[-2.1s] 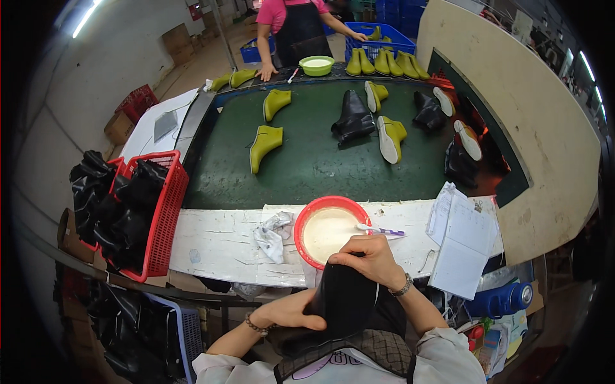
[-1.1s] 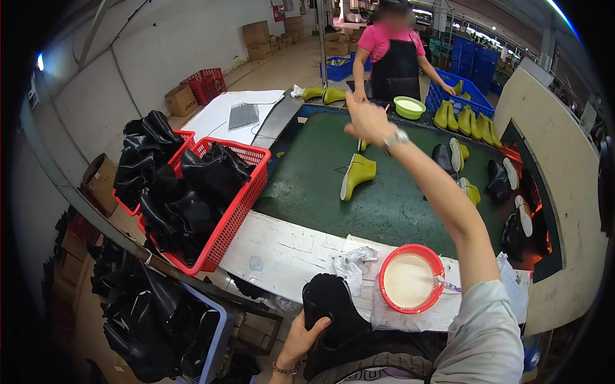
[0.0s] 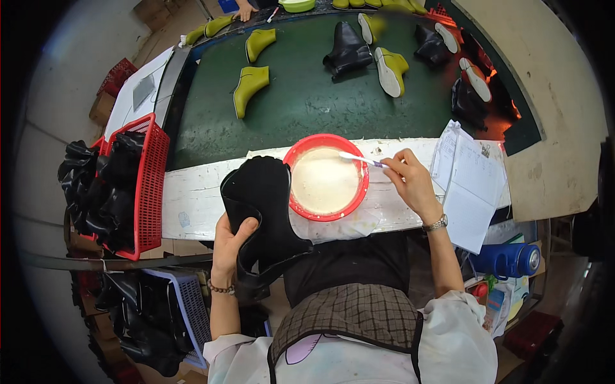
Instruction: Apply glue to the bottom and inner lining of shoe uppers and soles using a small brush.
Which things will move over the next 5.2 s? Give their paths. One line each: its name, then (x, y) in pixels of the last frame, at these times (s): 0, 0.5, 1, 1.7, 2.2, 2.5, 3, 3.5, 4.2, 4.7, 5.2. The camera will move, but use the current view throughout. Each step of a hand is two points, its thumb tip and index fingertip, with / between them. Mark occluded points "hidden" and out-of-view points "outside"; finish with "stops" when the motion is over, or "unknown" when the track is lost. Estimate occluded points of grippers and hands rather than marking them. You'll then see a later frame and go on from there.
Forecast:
white and purple toothbrush: (368, 161) (364, 157) (349, 175) (377, 167) (377, 167) (377, 167) (377, 167) (374, 164) (367, 174) (358, 140) (360, 160)
black boot upper: (262, 221) (283, 222) (277, 222) (224, 190) (213, 186) (215, 165) (242, 163) (230, 179) (268, 172) (297, 201) (293, 168)
left hand: (254, 219)/(254, 206) (274, 222)/(279, 210) (267, 222)/(273, 213) (212, 178)/(214, 178) (201, 175)/(202, 172) (211, 162)/(184, 151) (282, 229)/(259, 200) (250, 222)/(218, 202) (273, 222)/(252, 194) (283, 256)/(269, 213) (286, 218)/(264, 182)
right hand: (386, 175)/(385, 166) (379, 163)/(379, 153) (362, 178)/(360, 168) (328, 110)/(319, 100) (282, 125)/(279, 111) (237, 219)/(237, 183) (237, 236)/(236, 221) (389, 176)/(382, 167) (376, 180)/(381, 173) (375, 146)/(374, 134) (371, 172)/(371, 159)

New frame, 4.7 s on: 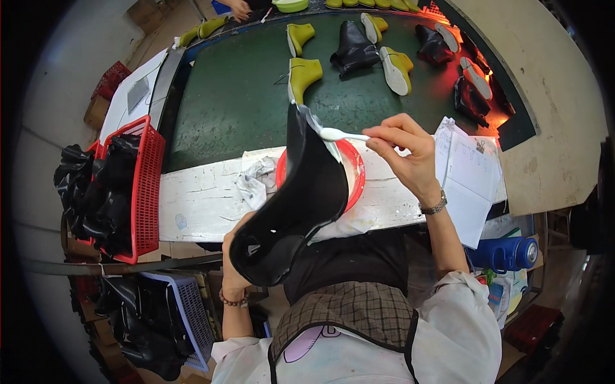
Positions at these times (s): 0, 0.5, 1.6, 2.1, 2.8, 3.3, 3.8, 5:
white and purple toothbrush: (356, 137) (357, 157) (353, 159) (358, 157) (350, 169) (347, 166) (335, 155) (330, 128)
black boot upper: (296, 200) (290, 167) (233, 150) (256, 205) (265, 219) (257, 214) (279, 213) (296, 226)
left hand: (283, 255)/(268, 213) (286, 217)/(263, 181) (242, 204)/(219, 179) (225, 255)/(232, 236) (216, 269)/(222, 231) (217, 262)/(225, 236) (232, 262)/(247, 230) (256, 271)/(273, 240)
right hand: (372, 144)/(371, 132) (369, 169)/(368, 156) (365, 160)/(368, 157) (366, 165)/(367, 155) (355, 171)/(355, 163) (353, 164)/(356, 163) (349, 156)/(350, 146) (346, 130)/(345, 128)

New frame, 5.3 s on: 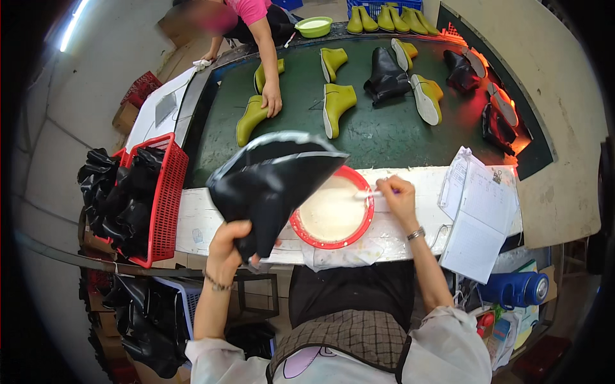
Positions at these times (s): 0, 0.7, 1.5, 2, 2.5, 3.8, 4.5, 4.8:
white and purple toothbrush: (376, 194) (370, 199) (385, 190) (384, 191) (358, 196) (360, 203) (377, 199) (357, 208)
black boot upper: (269, 187) (388, 124) (377, 131) stops
black boot upper: hidden hidden (144, 166) (219, 206) (238, 218) (247, 215) (246, 220) (266, 212)
left hand: (243, 222)/(271, 214) (371, 136)/(358, 141) (140, 163)/(137, 158) (201, 222)/(195, 218) (253, 199)/(207, 188) (251, 205)/(232, 184) (242, 256)/(232, 223) (262, 252)/(246, 222)
right hand: (379, 181)/(385, 193) (378, 186)/(382, 198) (398, 175)/(397, 178) (396, 173)/(395, 187) (369, 200)/(374, 196) (368, 201)/(369, 196) (385, 200)/(389, 196) (366, 216)/(367, 206)

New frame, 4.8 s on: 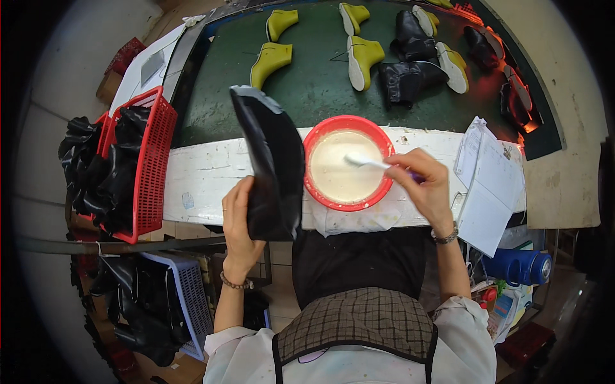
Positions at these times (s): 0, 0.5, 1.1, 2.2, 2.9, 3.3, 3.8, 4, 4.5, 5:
white and purple toothbrush: (381, 165) (385, 131) (361, 201) (382, 165) (361, 157) (325, 162) (395, 160) (393, 162) (403, 158) (403, 155)
black boot upper: (273, 168) (319, 180) (300, 130) (274, 197) (324, 219) (352, 242) (266, 107) (276, 74) (318, 68) (318, 68)
left hand: (266, 217)/(249, 180) (295, 229)/(287, 194) (298, 178)/(264, 141) (234, 219)/(231, 209) (279, 245)/(292, 219) (303, 254)/(319, 242) (241, 131)/(262, 125) (265, 90)/(270, 90) (285, 97)/(272, 86) (120, 178)/(111, 183)
right hand: (390, 175)/(391, 164) (395, 138)/(399, 127) (375, 203)/(378, 188) (390, 168)/(393, 161) (374, 156)/(375, 145) (345, 161)/(345, 148) (403, 145)/(405, 156) (401, 148)/(404, 161) (409, 144)/(407, 158) (411, 142)/(407, 156)

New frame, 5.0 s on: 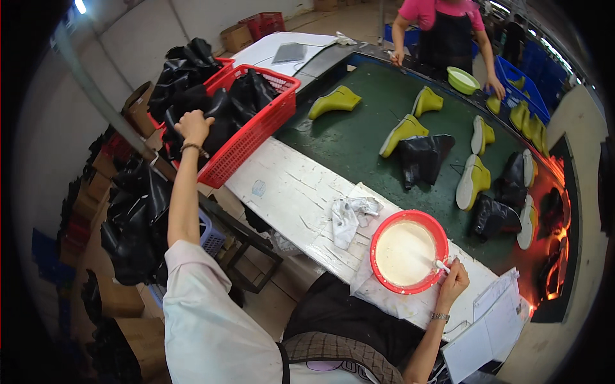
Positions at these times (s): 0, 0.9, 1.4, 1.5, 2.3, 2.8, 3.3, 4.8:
white and purple toothbrush: (445, 268) (434, 257) (438, 257) (433, 260) (430, 265) (434, 265) (414, 269) (429, 266)
black boot upper: (197, 130) (317, 197) (339, 246) (342, 269) (352, 211) (342, 208) (378, 217) (345, 224)
left hand: (212, 121)/(200, 117) (327, 197)/(308, 165) (338, 229)/(350, 218) (345, 250)/(357, 239) (348, 202)/(349, 177) (313, 236)/(325, 201) (344, 250)/(346, 218) (304, 226)/(308, 202)
right hand: (457, 261)/(447, 270) (441, 266)/(445, 263) (446, 268)/(449, 262) (442, 267)/(447, 260) (438, 266)/(442, 264) (438, 271)/(444, 268) (421, 280)/(426, 273) (437, 268)/(443, 269)

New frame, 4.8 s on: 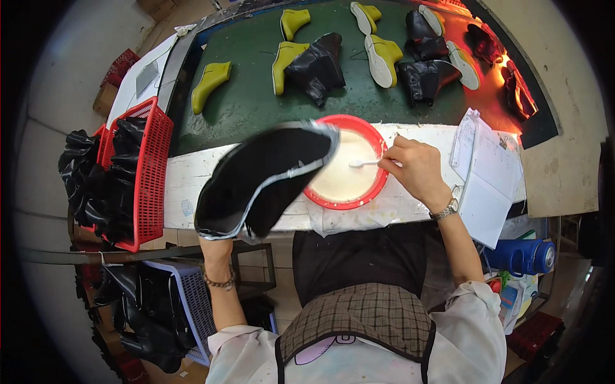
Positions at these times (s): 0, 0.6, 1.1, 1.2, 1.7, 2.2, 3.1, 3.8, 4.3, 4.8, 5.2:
white and purple toothbrush: (373, 162) (379, 170) (359, 159) (365, 166) (332, 179) (403, 122) (394, 157) (401, 147) (410, 149) (406, 130) (340, 154)
black boot upper: (264, 182) (275, 221) (315, 219) (320, 221) (351, 248) (271, 182) (329, 23) stops
black boot upper: hidden hidden hidden hidden hidden hidden hidden (98, 177) (235, 182) (245, 192) (316, 238)
left hand: (232, 213)/(221, 189) (200, 222)/(203, 209) (259, 220)/(269, 206) (267, 222)/(277, 206) (306, 260)/(313, 241) (249, 224)/(254, 217) (271, 43)/(272, 17) (90, 183)/(87, 180) (232, 219)/(219, 212) (237, 172)/(237, 174) (277, 209)/(315, 213)
right hand: (384, 159)/(390, 156) (389, 172)/(389, 161) (373, 161)/(374, 148) (380, 166)/(381, 153) (350, 174)/(348, 158) (407, 116)/(402, 127) (403, 137)/(401, 152) (407, 129)/(406, 145) (418, 134)/(412, 152) (397, 144)/(400, 147) (318, 200)/(323, 178)

